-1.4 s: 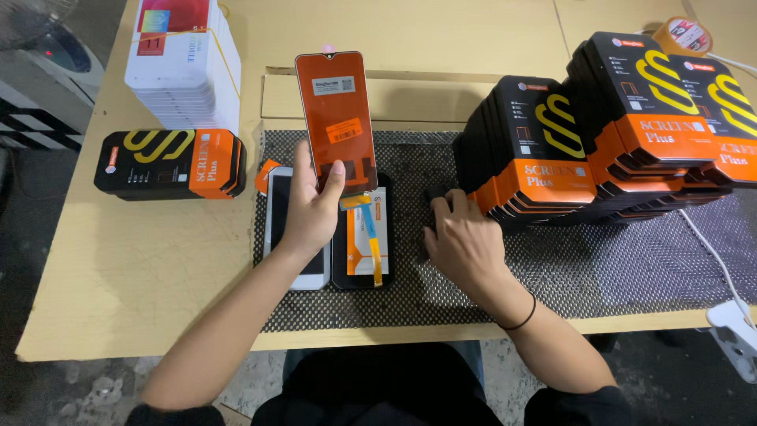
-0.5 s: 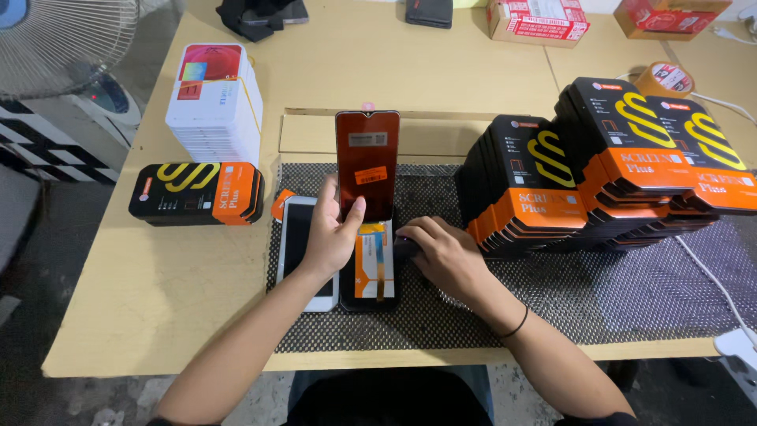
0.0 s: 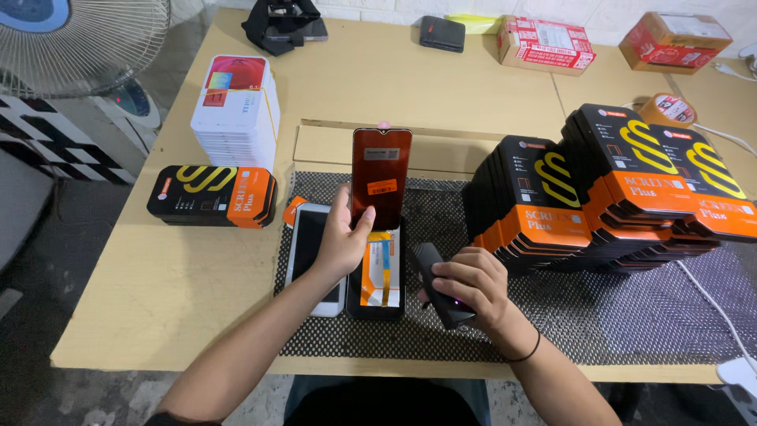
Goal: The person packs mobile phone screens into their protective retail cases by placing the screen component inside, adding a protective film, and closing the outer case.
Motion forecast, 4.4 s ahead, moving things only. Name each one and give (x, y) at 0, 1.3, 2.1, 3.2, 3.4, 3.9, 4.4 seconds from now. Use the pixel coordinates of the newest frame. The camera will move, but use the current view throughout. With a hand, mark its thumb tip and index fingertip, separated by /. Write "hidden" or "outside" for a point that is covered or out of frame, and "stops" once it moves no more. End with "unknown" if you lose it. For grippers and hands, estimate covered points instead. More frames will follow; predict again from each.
phone screen with orange back: (381, 180) (378, 179) (394, 185) (445, 323) (441, 288) (399, 258) (380, 267)
small black barcode scanner: (440, 284) (425, 260) (439, 254) (431, 240) stops
left hand: (373, 207)/(371, 183) (373, 208)/(368, 183) (401, 249)/(393, 198) (381, 338)/(444, 294) (386, 316)/(433, 274) (352, 206)/(325, 179) (349, 190)/(337, 183)
right hand: (445, 296)/(430, 279) (429, 271)/(413, 262) (409, 266)/(428, 211) (486, 316)/(471, 313) (469, 280)/(470, 267) (410, 244)/(425, 200) (392, 262)/(406, 217)

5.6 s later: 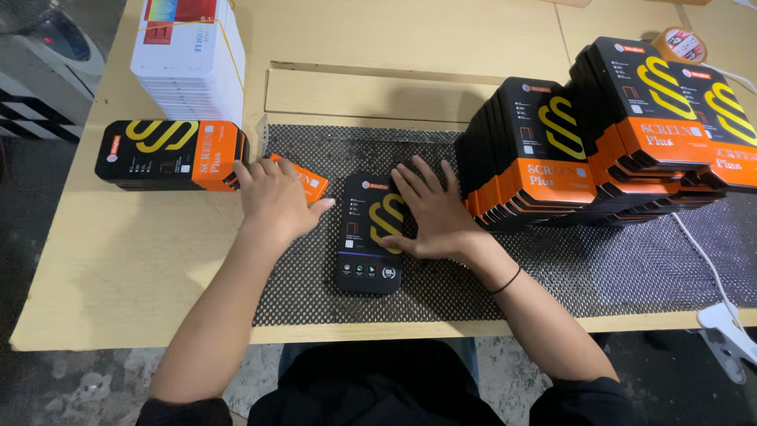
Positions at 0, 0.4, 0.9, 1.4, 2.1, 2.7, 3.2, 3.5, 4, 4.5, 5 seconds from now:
black retail case with yellow logo: (370, 232) (384, 230) (481, 166) (467, 182) (442, 191) (358, 215) (128, 154) (148, 149) (165, 145) stops
orange cardboard sleeve: (300, 180) (312, 161) (349, 155) (379, 194) (383, 212) (366, 263) (199, 163) (207, 151) (215, 145) (211, 150) (211, 150)
left hand: (329, 201)/(282, 166) (328, 186)/(285, 129) (359, 188)/(338, 104) (388, 218)/(382, 148) (405, 241)/(391, 152) (335, 197)/(339, 141) (80, 149)/(32, 143) (94, 154)/(42, 158) (119, 152)/(54, 149) (244, 109)/(232, 108) (385, 218)/(388, 226)
right hand: (377, 242)/(393, 174) (390, 233)/(405, 161) (501, 179)/(590, 153) (474, 195)/(557, 171) (461, 199)/(533, 160) (431, 199)/(434, 158) (417, 202)/(400, 189) (419, 198)/(400, 190) (414, 198)/(394, 194) (408, 217)/(400, 210) (401, 226)/(402, 218)

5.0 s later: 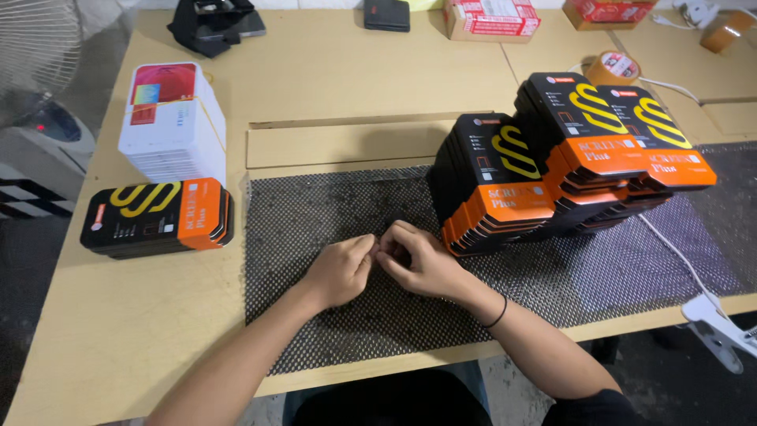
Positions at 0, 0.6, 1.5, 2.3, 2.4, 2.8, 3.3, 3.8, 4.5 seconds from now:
black retail case with yellow logo: (505, 166) (500, 161) (363, 244) (368, 245) (381, 217) (415, 199) (426, 200) (431, 192) (423, 196)
orange cardboard sleeve: (516, 201) (517, 200) (382, 280) (376, 293) (363, 263) (370, 231) (376, 238) (373, 242) (369, 245)
left hand: (367, 253)/(371, 261) (378, 240)/(368, 258) (299, 193)/(330, 217) (318, 197)/(336, 205) (342, 210)/(323, 183) (390, 255)/(345, 191) (399, 261)/(350, 194) (395, 274)/(349, 199) (394, 279)/(338, 201)
right hand: (381, 259)/(382, 252) (449, 205)/(469, 174) (379, 293)/(362, 269) (385, 240)/(378, 209) (396, 234)/(406, 197) (423, 225)/(450, 188) (432, 234)/(467, 205) (444, 227)/(473, 199) (440, 225)/(463, 200)

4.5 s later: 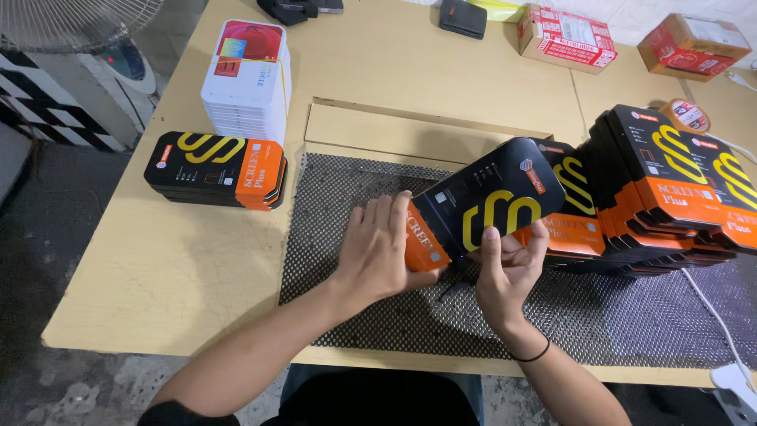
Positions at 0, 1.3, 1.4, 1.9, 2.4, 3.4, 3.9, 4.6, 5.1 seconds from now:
black retail case with yellow logo: (483, 204) (404, 264) (402, 263) (399, 260) (398, 261) (362, 258) stops
orange cardboard sleeve: (422, 240) (324, 222) (324, 222) (324, 222) (324, 222) hidden hidden hidden hidden
black phone screen: hidden hidden hidden hidden hidden (391, 267) (393, 263) (398, 238) (393, 237)
clear printed protective film: hidden hidden hidden hidden hidden (391, 267) (393, 263) (398, 238) (393, 237)
left hand: (444, 278)/(404, 191) (442, 236)/(430, 207) (438, 234)/(421, 203) (427, 237)/(418, 206) (426, 238)/(419, 207) (403, 252)/(388, 215) (403, 242)/(388, 211) (396, 202)/(387, 178) (388, 183)/(391, 182)
right hand: (494, 236)/(523, 216) (422, 264)/(424, 257) (421, 266)/(428, 270) (425, 277)/(429, 281) (439, 290)/(422, 271) (419, 276)/(423, 268) (424, 276)/(428, 265) (392, 301)/(394, 313) (394, 293)/(400, 310)

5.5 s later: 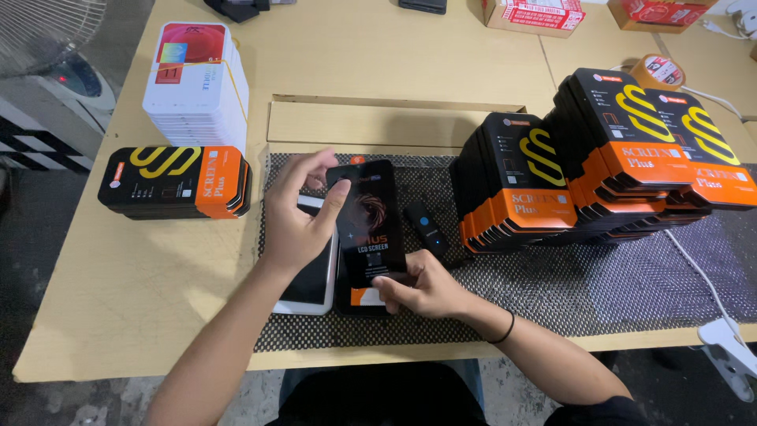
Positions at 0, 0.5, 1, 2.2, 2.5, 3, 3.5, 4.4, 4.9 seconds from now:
black phone screen: (369, 225) (363, 256) (395, 199) (399, 204) (393, 207) (395, 205) (393, 199) (389, 204) (411, 198)
clear printed protective film: (369, 225) (362, 256) (391, 225) (394, 317) (397, 313) (397, 301) (433, 286) (460, 290) (460, 307)
left hand: (346, 180)/(332, 153) (371, 200)/(368, 190) (395, 235)/(393, 237) (375, 372)/(386, 370) (384, 365)/(395, 371) (420, 370)/(412, 359) (492, 355)/(491, 326) (545, 349)/(536, 332) (549, 368)/(541, 346)
right hand: (375, 284)/(381, 303) (354, 314)/(365, 324) (379, 262)/(386, 283) (386, 266)/(410, 280) (383, 267)/(397, 277) (385, 262)/(392, 274) (394, 251)/(383, 281) (416, 247)/(385, 286) (423, 289)/(405, 287)

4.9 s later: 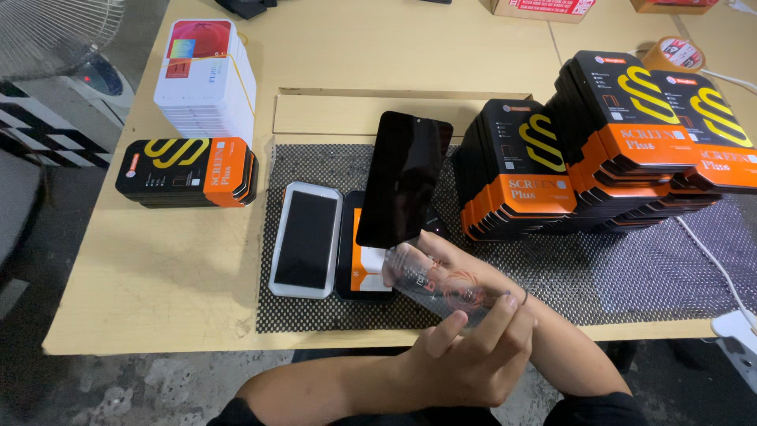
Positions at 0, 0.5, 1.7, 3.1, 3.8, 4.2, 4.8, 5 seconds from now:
black phone screen: (402, 181) (395, 186) (370, 200) (366, 200) (368, 199) (379, 183) (369, 192) (370, 191)
clear printed protective film: (447, 286) (444, 296) (367, 201) (362, 204) (363, 194) (379, 183) (376, 213) (379, 216)
left hand: (527, 342)/(524, 322) (514, 350)/(499, 348) (370, 139)/(348, 141) (358, 152)/(333, 158) (345, 144)/(326, 139) (348, 148)/(329, 113) (363, 173)/(355, 179) (375, 185)/(366, 190)
right hand: (413, 270)/(397, 269) (403, 249)/(391, 264) (387, 255)/(388, 273) (381, 254)/(384, 275) (384, 250)/(387, 270) (395, 239)/(396, 259) (386, 248)/(391, 271) (384, 247)/(389, 270)

